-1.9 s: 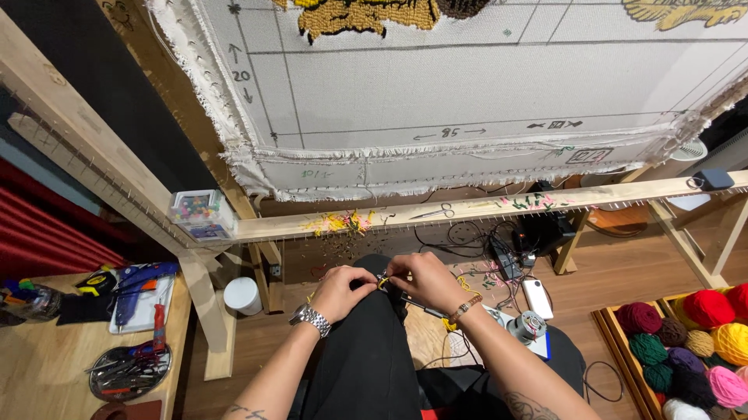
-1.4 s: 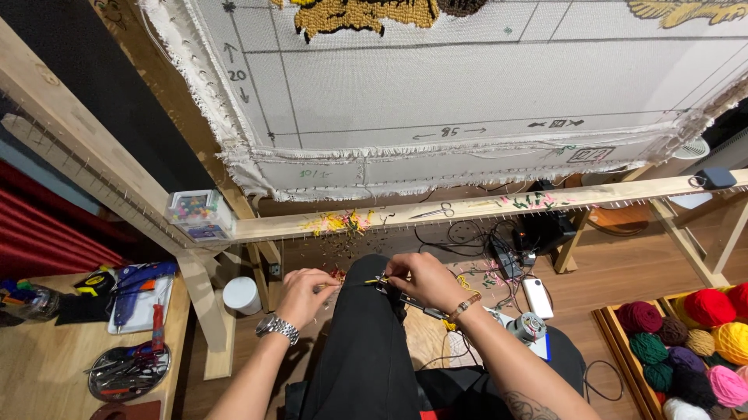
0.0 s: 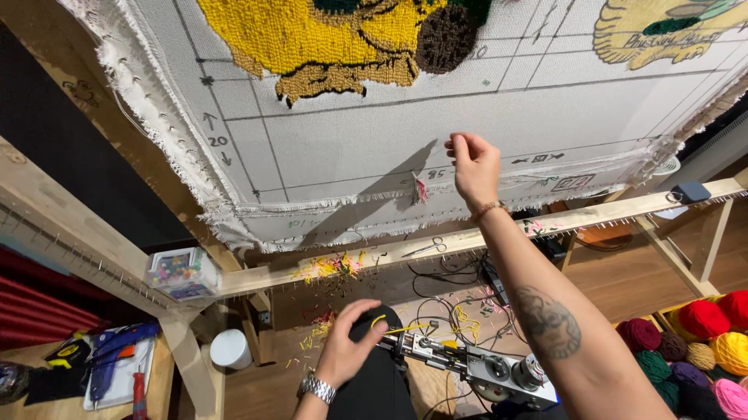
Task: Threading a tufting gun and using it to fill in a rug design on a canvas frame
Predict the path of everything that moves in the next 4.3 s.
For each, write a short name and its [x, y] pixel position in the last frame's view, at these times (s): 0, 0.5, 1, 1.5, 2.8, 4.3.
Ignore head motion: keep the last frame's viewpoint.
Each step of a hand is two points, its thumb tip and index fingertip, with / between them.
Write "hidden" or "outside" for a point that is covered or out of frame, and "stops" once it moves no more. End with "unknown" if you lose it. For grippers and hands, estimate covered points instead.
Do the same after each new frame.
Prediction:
silver and blue tufting gun: [482, 365] [484, 369] [483, 372] [489, 378] [500, 378] outside
wire threader with red tassel: [425, 177] [417, 191] stops
yellow yarn strand: [403, 329] [403, 329] [412, 331] [433, 330] [411, 333] [559, 143]
left hand: [385, 324]/[380, 303] [405, 355]/[393, 319] [406, 361]/[394, 327] [411, 364]/[396, 328] [412, 369]/[404, 343] [572, 79]/[536, 85]
right hand: [456, 137]/[448, 138] [443, 147]/[438, 147] [446, 333]/[428, 325] [465, 336]/[462, 337] outside/[541, 375] [711, 158]/[701, 159]

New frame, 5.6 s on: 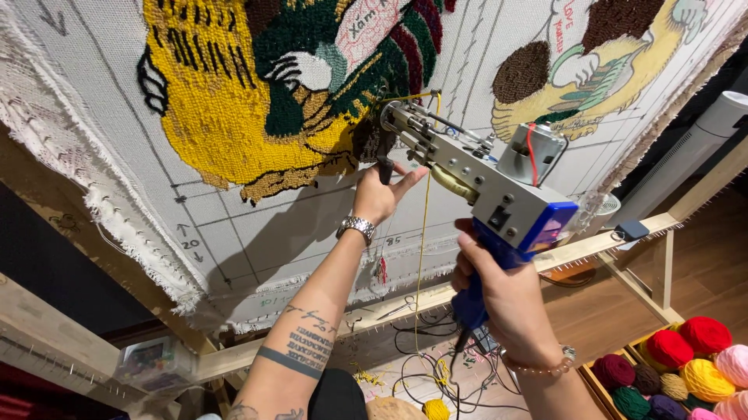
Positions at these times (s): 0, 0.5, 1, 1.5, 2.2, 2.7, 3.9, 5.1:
silver and blue tufting gun: [491, 187] [454, 180] [456, 169] [480, 170] [569, 194] [596, 193] [544, 183] [537, 173]
yellow yarn strand: [423, 233] [418, 209] [418, 195] [424, 218] [462, 248] [473, 248] [441, 230] [434, 232]
left hand: [421, 171]/[402, 183] [377, 151]/[353, 166] [378, 145]/[357, 166] [399, 153]/[381, 177] [486, 191]/[463, 188] [502, 191]/[497, 198] [460, 166]/[460, 180] [450, 184]/[446, 191]
right hand: [463, 237]/[454, 226] [414, 228]/[414, 216] [414, 219]/[417, 209] [445, 230]/[441, 214] [561, 282]/[538, 250] [599, 291]/[567, 257] [548, 265]/[522, 237] [535, 251]/[513, 229]

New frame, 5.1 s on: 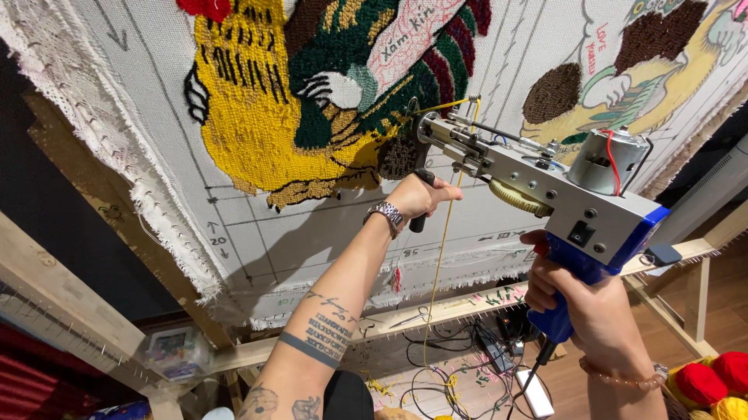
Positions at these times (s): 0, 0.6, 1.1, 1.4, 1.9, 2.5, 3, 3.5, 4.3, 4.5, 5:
silver and blue tufting gun: [547, 187] [511, 178] [490, 174] [484, 165] [507, 171] [595, 192] [583, 191] [564, 179] [518, 163] [497, 167] [486, 157]
yellow yarn strand: [443, 239] [430, 234] [420, 228] [416, 218] [430, 216] [452, 236] [460, 239] [447, 237] [428, 234] [415, 223] [405, 212]
left hand: [462, 193]/[458, 201] [428, 167]/[413, 175] [404, 155]/[393, 167] [400, 142]/[389, 161] [432, 153]/[419, 185] [484, 188]/[489, 193] [479, 188]/[486, 192] [473, 196]/[464, 204] [445, 165]/[444, 164] [437, 154]/[433, 161] [434, 144]/[434, 142]
right hand: [538, 262]/[518, 239] [495, 241]/[490, 224] [488, 225]/[486, 241] [471, 214]/[469, 232] [490, 229]/[490, 211] [580, 254]/[562, 235] [582, 257]/[557, 230] [562, 244]/[539, 223] [500, 228]/[499, 210] [492, 222]/[490, 207] [492, 198]/[490, 155]

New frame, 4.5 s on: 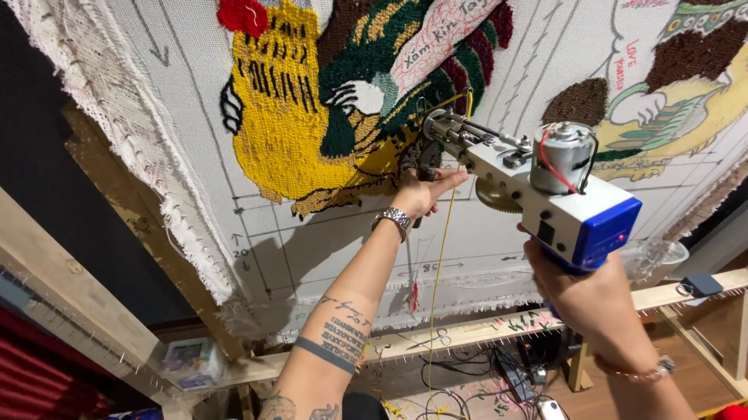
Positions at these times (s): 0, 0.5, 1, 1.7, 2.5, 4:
silver and blue tufting gun: [532, 189] [520, 179] [550, 161] [672, 212] [726, 253] [701, 294]
yellow yarn strand: [442, 245] [432, 233] [438, 230] [525, 261] [562, 284] [535, 304]
left hand: [466, 173]/[461, 180] [463, 163]/[462, 161] [466, 166]/[473, 154] [519, 222]/[542, 209] [608, 267]/[600, 270] [548, 279]/[567, 289]
right hand: [528, 248]/[525, 232] [529, 222]/[527, 177] [559, 213]/[572, 164] [671, 271]/[649, 248] [735, 336]/[730, 352] [702, 365]/[669, 336]

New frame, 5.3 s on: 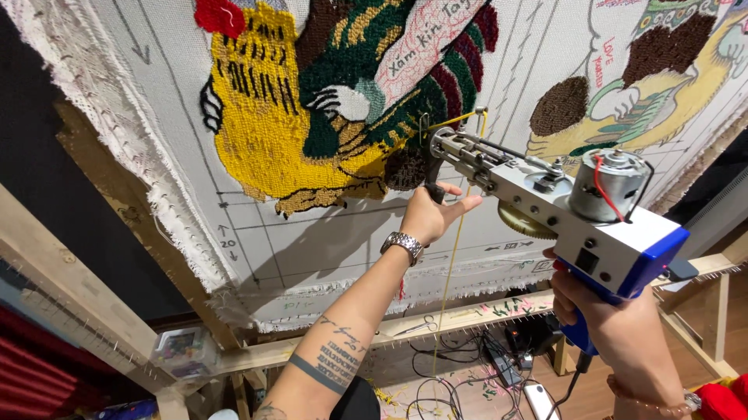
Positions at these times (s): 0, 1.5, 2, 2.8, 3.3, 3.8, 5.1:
silver and blue tufting gun: [561, 210] [478, 191] [492, 182] [543, 185] [594, 191] [622, 200] [594, 203]
yellow yarn strand: [453, 257] [405, 220] [403, 228] [426, 230] [457, 236] [466, 245] [463, 248]
left hand: [477, 197]/[461, 201] [432, 170]/[426, 172] [441, 165]/[433, 167] [454, 176]/[455, 178] [484, 187]/[483, 198] [501, 208]/[497, 209] [483, 191]/[475, 204]
right hand: [556, 275]/[549, 258] [481, 240]/[477, 200] [515, 227]/[513, 201] [550, 235]/[569, 227] [602, 249]/[593, 243] [623, 264]/[618, 271] [582, 261]/[575, 249]

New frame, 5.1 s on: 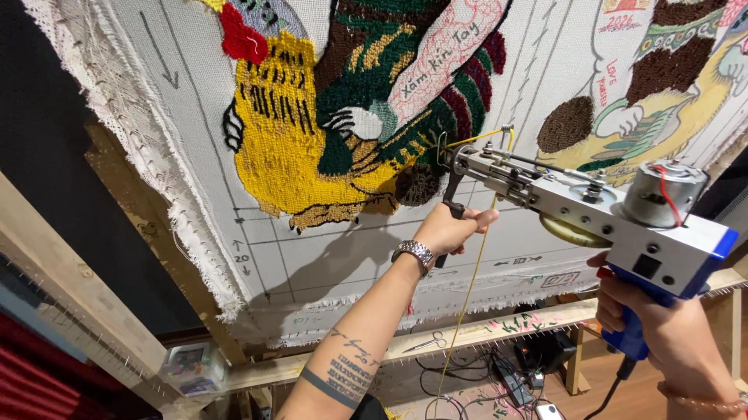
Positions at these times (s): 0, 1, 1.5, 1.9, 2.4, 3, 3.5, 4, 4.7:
silver and blue tufting gun: [608, 222] [521, 209] [512, 199] [515, 195] [525, 195] [628, 218] [616, 235] [584, 277] [599, 327]
yellow yarn strand: [477, 266] [439, 258] [431, 248] [450, 244] [436, 244] [478, 258] [505, 274] [492, 289] [522, 321]
left hand: [496, 210]/[488, 222] [463, 189]/[451, 197] [454, 179]/[455, 179] [460, 180]/[455, 175] [457, 173]/[455, 171] [511, 207]/[510, 214] [484, 240]/[513, 220] [495, 254]/[498, 249] [403, 165]/[416, 128]
right hand: [598, 279]/[590, 267] [527, 259]/[545, 201] [526, 249]/[532, 222] [537, 243]/[545, 227] [535, 241]/[535, 194] [626, 277]/[618, 269] [611, 297]/[600, 282] [583, 331]/[572, 320] [594, 388]/[609, 369]

